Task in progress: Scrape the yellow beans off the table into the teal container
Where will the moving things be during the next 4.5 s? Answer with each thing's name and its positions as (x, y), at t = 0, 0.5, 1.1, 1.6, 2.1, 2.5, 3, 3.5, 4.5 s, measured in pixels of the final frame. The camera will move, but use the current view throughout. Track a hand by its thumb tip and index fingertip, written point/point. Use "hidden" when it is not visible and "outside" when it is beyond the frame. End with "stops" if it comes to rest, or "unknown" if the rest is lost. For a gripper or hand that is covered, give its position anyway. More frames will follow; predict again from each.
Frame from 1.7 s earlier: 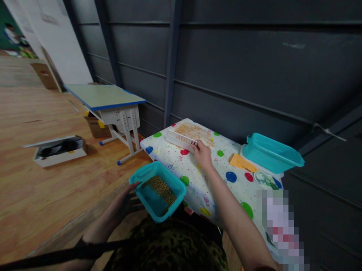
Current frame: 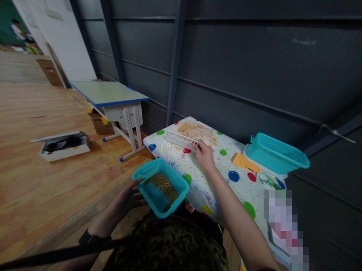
white slotted plastic scraper: (181, 140) (179, 143) (178, 145) (177, 148) (177, 149) (176, 149) (177, 149) (178, 149) (177, 152)
small bunch of yellow beans: hidden (175, 152) (176, 154) (176, 158) (176, 160) (175, 161) stops
right hand: (193, 145)/(194, 149) (192, 146)/(196, 151) (190, 148)/(193, 152) (189, 149)/(194, 153) (187, 150)/(193, 154) (187, 150)/(192, 154) (186, 149)/(193, 154) (187, 149)/(194, 154) (187, 152)/(195, 158)

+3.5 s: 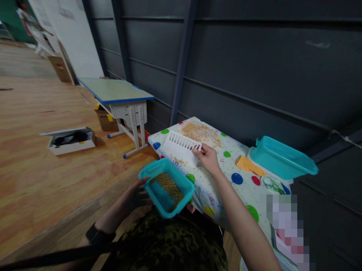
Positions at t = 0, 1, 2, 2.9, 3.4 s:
white slotted plastic scraper: (182, 149) (182, 151) (185, 152) (185, 153) (199, 140)
right hand: (192, 149)/(198, 155) (192, 152)/(200, 159) (193, 154)/(197, 152) (192, 156)/(194, 149) (207, 145)/(212, 139)

